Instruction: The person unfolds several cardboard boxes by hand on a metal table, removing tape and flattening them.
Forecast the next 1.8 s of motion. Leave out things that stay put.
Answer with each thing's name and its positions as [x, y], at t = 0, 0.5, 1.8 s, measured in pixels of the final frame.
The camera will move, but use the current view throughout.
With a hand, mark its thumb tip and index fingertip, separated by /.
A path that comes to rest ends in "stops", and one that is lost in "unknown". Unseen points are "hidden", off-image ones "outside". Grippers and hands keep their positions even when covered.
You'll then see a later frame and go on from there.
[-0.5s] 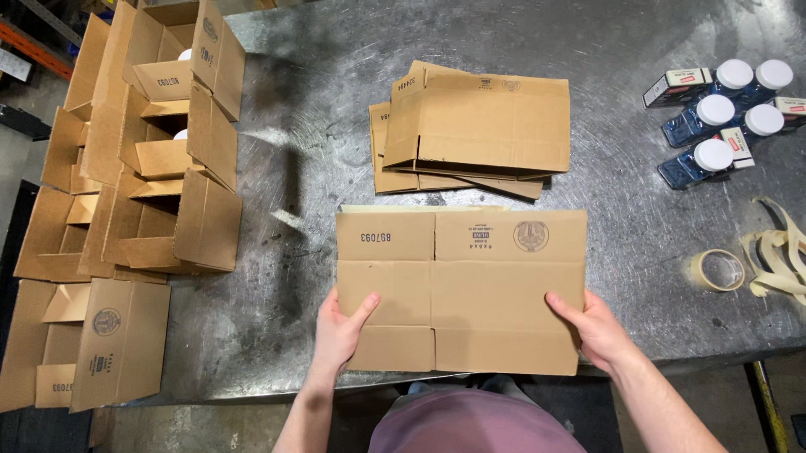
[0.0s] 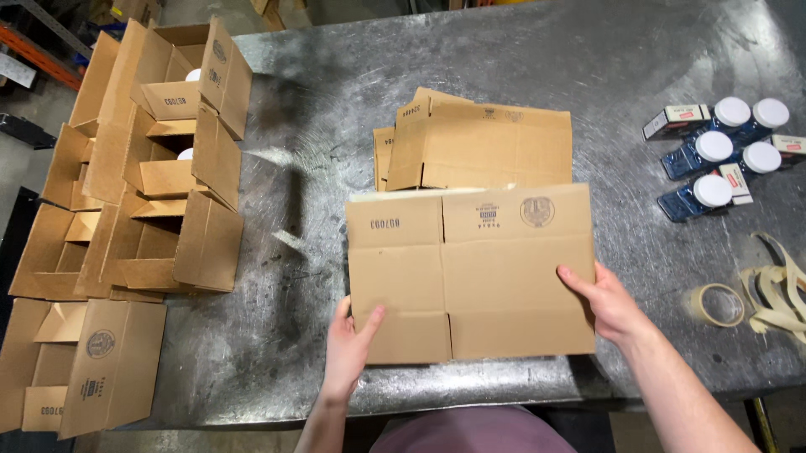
flattened cardboard box marked 897093: [470, 274] [474, 160] [466, 159]
left hand: [381, 310]/[371, 292] [349, 340]/[345, 327] [342, 386]/[345, 376]
right hand: [564, 269]/[557, 254] [532, 148]/[545, 144] [448, 192]/[469, 161]

